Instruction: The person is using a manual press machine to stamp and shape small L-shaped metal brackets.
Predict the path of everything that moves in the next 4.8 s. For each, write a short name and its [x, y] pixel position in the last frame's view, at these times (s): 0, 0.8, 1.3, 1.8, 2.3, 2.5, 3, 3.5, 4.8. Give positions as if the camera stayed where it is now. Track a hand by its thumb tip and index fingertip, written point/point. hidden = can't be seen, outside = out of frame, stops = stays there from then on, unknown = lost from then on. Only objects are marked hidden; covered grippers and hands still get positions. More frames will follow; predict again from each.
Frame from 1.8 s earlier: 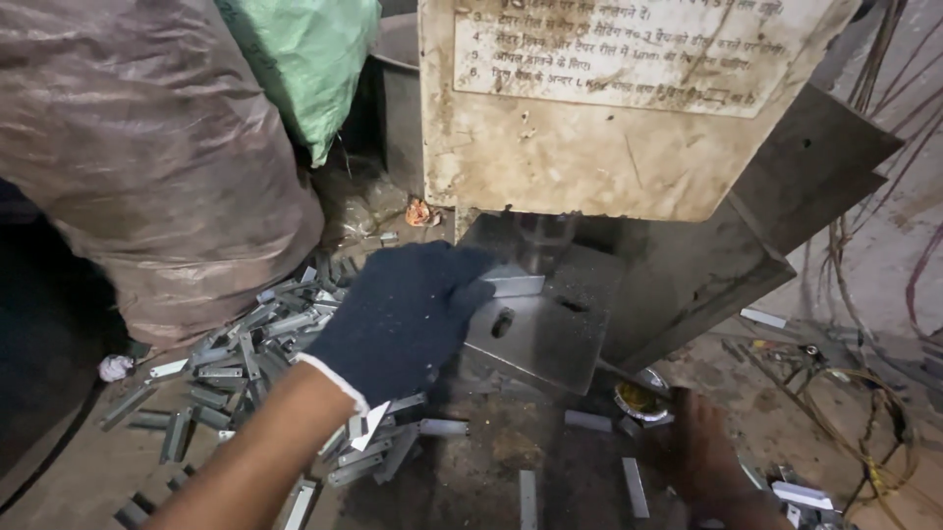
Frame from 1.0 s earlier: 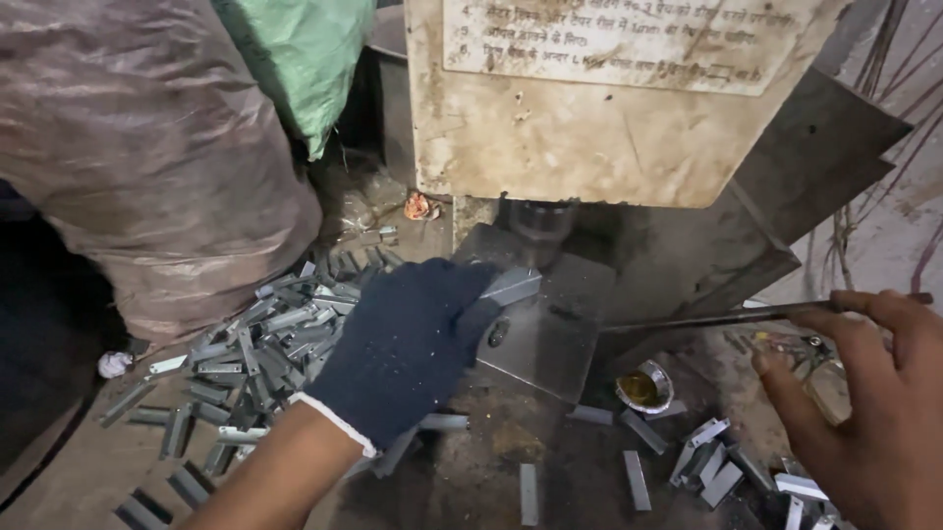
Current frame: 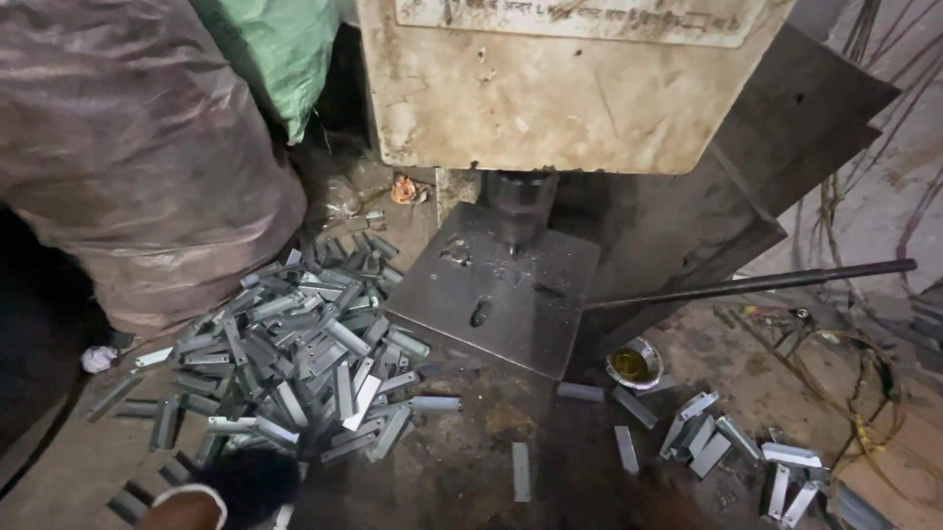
long metal press lever: [748, 284] [748, 284] [733, 312] [696, 338] [664, 359] [659, 361] [737, 292] [718, 316] [658, 357]
small L-shaped metal bracket: [626, 449] [492, 351] [488, 274] [488, 258] [493, 254] [492, 252] [492, 278] [510, 286] [496, 253]
left hand: [314, 415]/[316, 384] [464, 379]/[469, 335] [485, 287]/[477, 272] [459, 257]/[452, 232] [462, 247]/[455, 228] [458, 244]/[445, 231] [493, 292]/[475, 290] [504, 306]/[482, 294] [462, 248]/[451, 228]
right hand: [629, 515]/[617, 478] [666, 447]/[644, 390] [748, 344]/[786, 296] [698, 384]/[747, 338] [665, 414]/[695, 373] [657, 412]/[689, 379] [772, 310]/[800, 291] [735, 351]/[767, 309] [657, 416]/[679, 367]

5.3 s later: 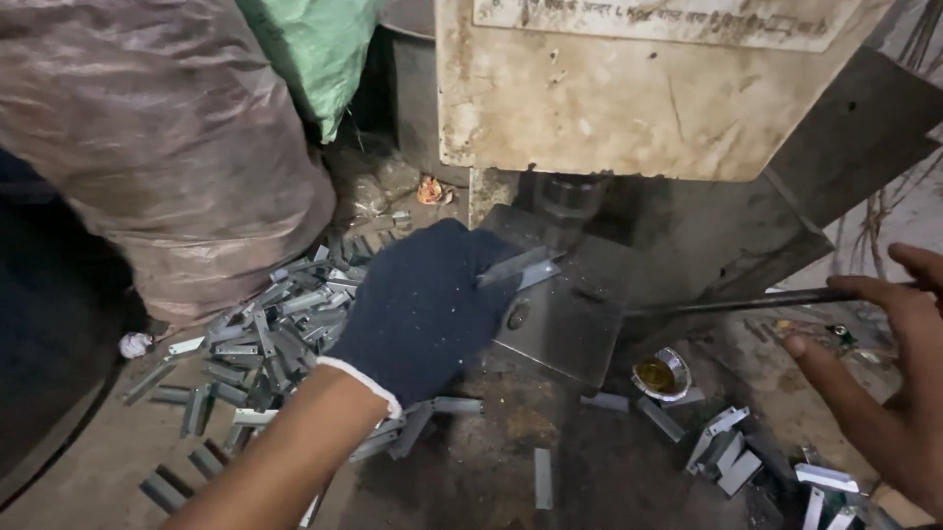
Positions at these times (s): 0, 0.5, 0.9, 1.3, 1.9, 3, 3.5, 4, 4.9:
long metal press lever: [785, 300] [793, 300] [786, 298] [790, 300] [788, 303] [706, 360] [682, 374] [775, 306] [679, 376]
small L-shaped metal bracket: [519, 271] [539, 274] [532, 274] [532, 266] [538, 280] [531, 269] stops
left hand: [515, 289]/[510, 278] [529, 301]/[518, 278] [515, 308]/[514, 275] [527, 297]/[499, 288] [522, 306]/[509, 295] [519, 285]/[497, 270] [518, 274]/[493, 267] [520, 281]/[499, 277] [518, 262]/[497, 249]
right hand: [805, 348]/[845, 282] [765, 391]/[799, 336] [811, 358]/[854, 290] [822, 355]/[870, 274] [817, 360]/[859, 276] [701, 418]/[747, 362] [690, 438]/[720, 388] [823, 328]/[857, 296] [669, 421]/[688, 381]

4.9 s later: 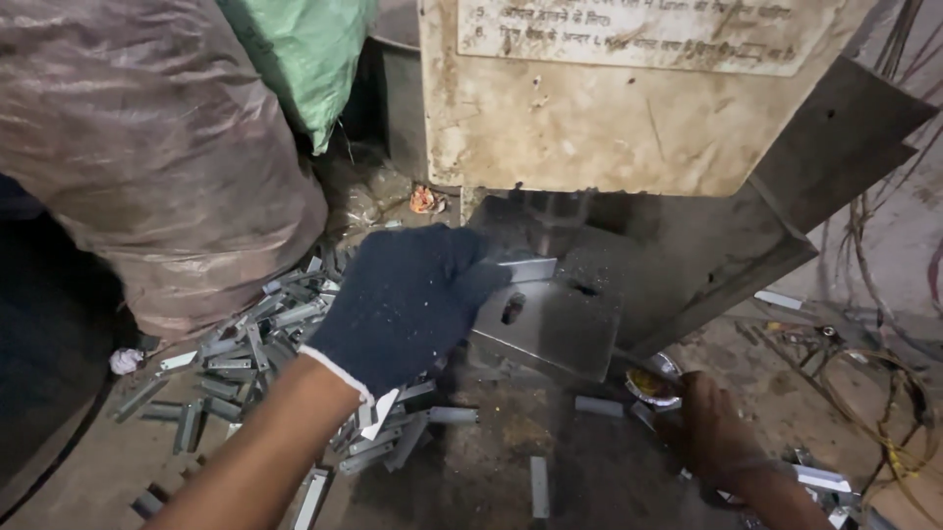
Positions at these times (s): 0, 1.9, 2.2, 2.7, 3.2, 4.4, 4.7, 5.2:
long metal press lever: [670, 380] [774, 301] [741, 337] [735, 349] [710, 357] [778, 301] stops
left hand: [504, 273]/[484, 260] [530, 303]/[508, 202] [539, 291]/[516, 211] [546, 290]/[518, 196] [512, 287]/[531, 214] [519, 284]/[504, 239] [519, 300]/[497, 281] [523, 300]/[515, 264]
right hand: [662, 425]/[679, 384] [808, 358]/[871, 286] [775, 394]/[829, 327] [747, 407]/[814, 342] [695, 420]/[776, 355] [813, 335]/[874, 291] [799, 352]/[879, 298] [800, 361]/[875, 296]

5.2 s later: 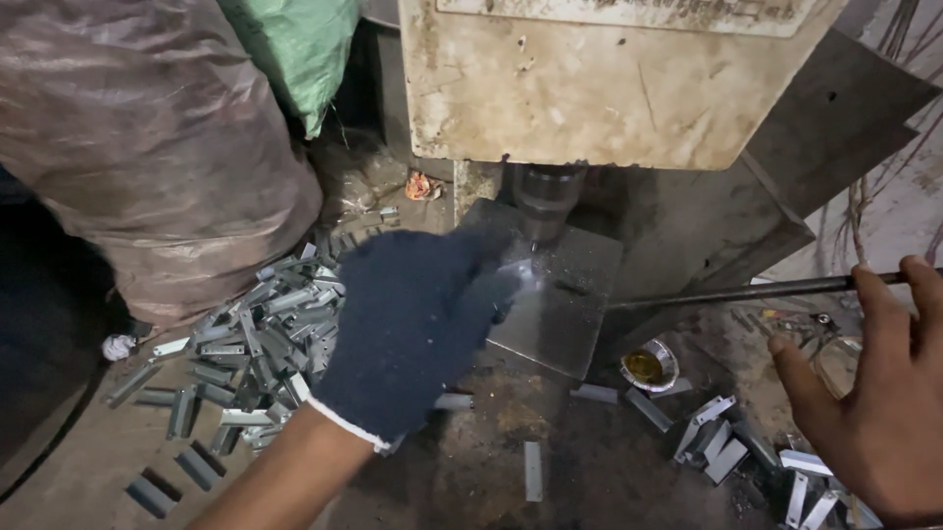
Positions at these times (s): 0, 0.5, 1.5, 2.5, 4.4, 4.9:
long metal press lever: [774, 290] [760, 299] [718, 331] [668, 362] [785, 290] [785, 290]
small L-shaped metal bracket: [513, 275] [520, 280] [511, 255] [511, 243] hidden hidden
small L-shaped metal bracket: [533, 470] [533, 470] [533, 470] [533, 470] hidden [514, 326]
left hand: [515, 286]/[507, 248] [517, 294]/[500, 294] [491, 251]/[480, 233] [494, 235]/[477, 215] [416, 390]/[440, 391] [502, 352]/[519, 329]
right hand: [795, 348]/[873, 283] [779, 348]/[853, 290] [718, 392]/[790, 317] [666, 436]/[698, 370] unknown

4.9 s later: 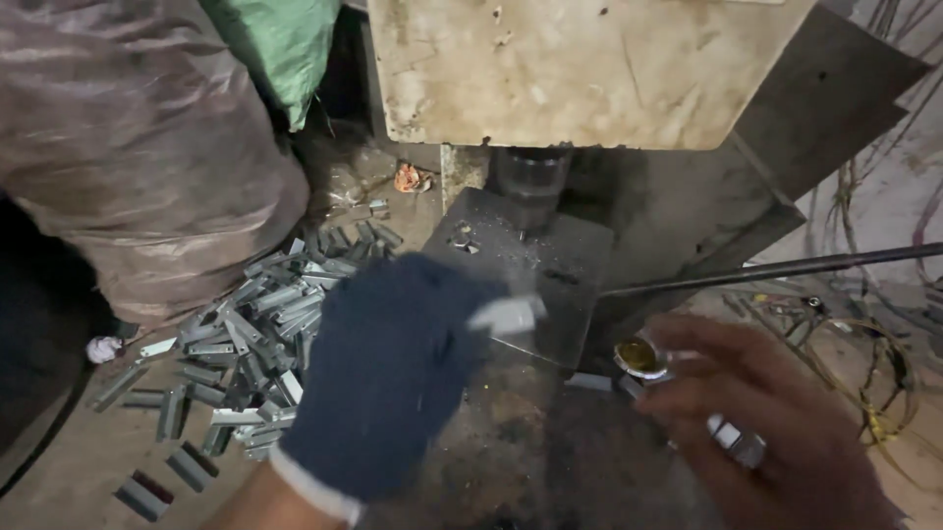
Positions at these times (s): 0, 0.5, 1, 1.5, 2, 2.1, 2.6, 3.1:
long metal press lever: [774, 269] [774, 269] [774, 269] [756, 286] [741, 292] [719, 318] [704, 326] [692, 334]
small L-shaped metal bracket: [504, 315] [483, 230] [478, 238] [511, 272] [520, 264] [520, 261] [495, 250] [493, 249]
left hand: [490, 341]/[507, 317] [503, 249]/[477, 247] [491, 266]/[468, 262] [522, 297]/[493, 272] [518, 284]/[497, 264] [515, 277]/[497, 260] [486, 261]/[462, 238] [487, 258]/[459, 240]
right hand: [676, 432]/[657, 422] [729, 381]/[717, 365] [748, 357]/[750, 328] [790, 334]/[840, 275] [775, 331]/[831, 272] [758, 378]/[796, 302] [716, 389]/[776, 331] [701, 403]/[753, 333]

